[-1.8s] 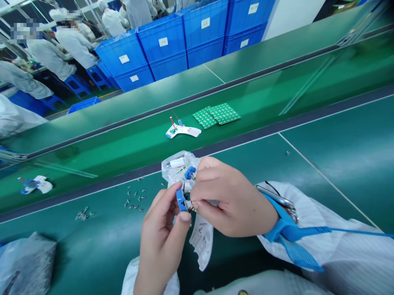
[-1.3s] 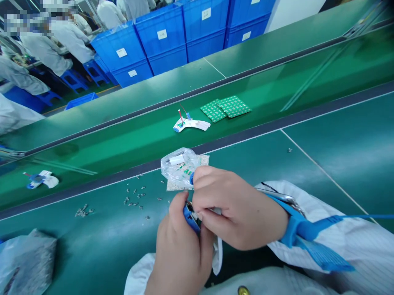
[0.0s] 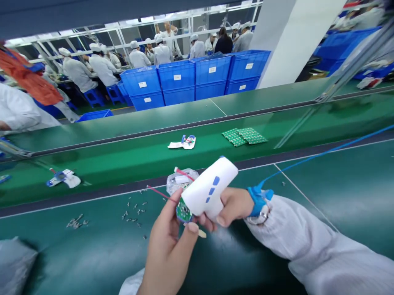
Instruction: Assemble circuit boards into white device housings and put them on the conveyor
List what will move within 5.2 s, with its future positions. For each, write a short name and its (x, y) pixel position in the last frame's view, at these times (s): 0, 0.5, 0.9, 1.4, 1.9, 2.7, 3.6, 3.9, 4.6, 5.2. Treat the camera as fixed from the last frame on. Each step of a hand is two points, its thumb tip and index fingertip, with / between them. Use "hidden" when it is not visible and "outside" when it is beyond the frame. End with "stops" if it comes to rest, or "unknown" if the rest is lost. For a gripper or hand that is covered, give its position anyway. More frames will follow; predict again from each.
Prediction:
white housing with circuit board: (208, 188) (178, 228) (197, 223) (195, 219) (199, 209) (203, 221) (204, 236) (203, 241) (208, 238) (192, 141)
left hand: (193, 214)/(182, 190) (166, 209)/(171, 192) (185, 214)/(179, 199) (184, 210)/(182, 197) (177, 210)/(179, 197) (176, 213)/(173, 195) (194, 226)/(189, 199) (201, 233)/(190, 208) (195, 229)/(187, 193) (165, 222)/(176, 198)

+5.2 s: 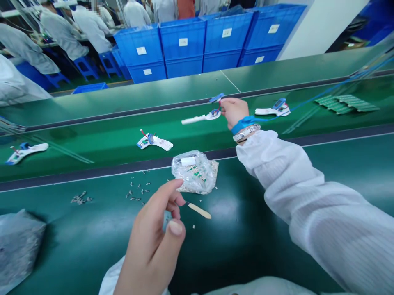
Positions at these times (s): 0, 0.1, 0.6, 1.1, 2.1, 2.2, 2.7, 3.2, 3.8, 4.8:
white housing with circuit board: (206, 115) (202, 117) (238, 108) stops
left hand: (173, 210)/(185, 183) (179, 208)/(187, 185) (180, 197)/(182, 187) (183, 193)/(197, 184) (154, 185)/(142, 170) (164, 189)/(150, 172) (185, 197)/(174, 179) (170, 186)/(170, 178) (183, 198)/(180, 175) (193, 212)/(196, 177)
right hand: (216, 101)/(212, 105) (206, 110)/(204, 113) (164, 143)/(166, 139) (187, 164)/(185, 169) (193, 189)/(186, 171) (196, 186)/(189, 172) (188, 186)/(195, 196) (195, 193)/(182, 202) (197, 186)/(205, 202) (209, 194)/(219, 213)

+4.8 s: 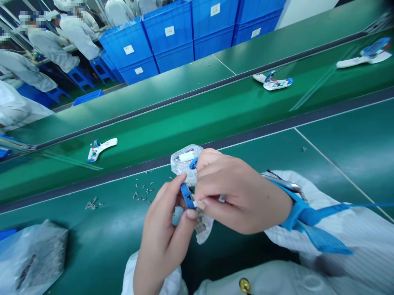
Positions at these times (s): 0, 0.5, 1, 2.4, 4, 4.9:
white housing with circuit board: (199, 209) (207, 217) (198, 203) (343, 68) stops
white housing with circuit board: (101, 148) (101, 148) (101, 148) (128, 146) (215, 223) (190, 201)
left hand: (191, 208)/(188, 174) (190, 210)/(186, 176) (198, 206)/(189, 184) (190, 222)/(189, 191) (163, 226)/(155, 189) (181, 205)/(171, 189)
right hand: (202, 190)/(214, 207) (201, 190)/(214, 210) (201, 195)/(216, 207) (132, 150)/(135, 145) unknown

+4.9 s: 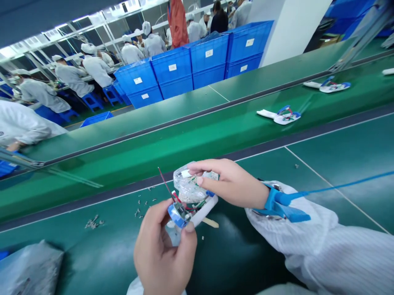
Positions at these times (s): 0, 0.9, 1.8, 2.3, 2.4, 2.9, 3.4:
white housing with circuit board: (194, 213) (186, 205) (189, 215) (197, 220) (198, 221) (208, 232) (208, 233)
left hand: (186, 217)/(177, 201) (182, 212)/(171, 197) (189, 220)/(174, 199) (193, 219)/(187, 197) (194, 221)/(187, 197) (197, 229)/(190, 199) (210, 241)/(199, 204)
right hand: (195, 183)/(187, 184) (188, 190)/(194, 206) (197, 199)/(198, 213) (200, 204)/(210, 224) (203, 206)/(211, 225) (205, 209)/(222, 232) (210, 217)/(235, 232)

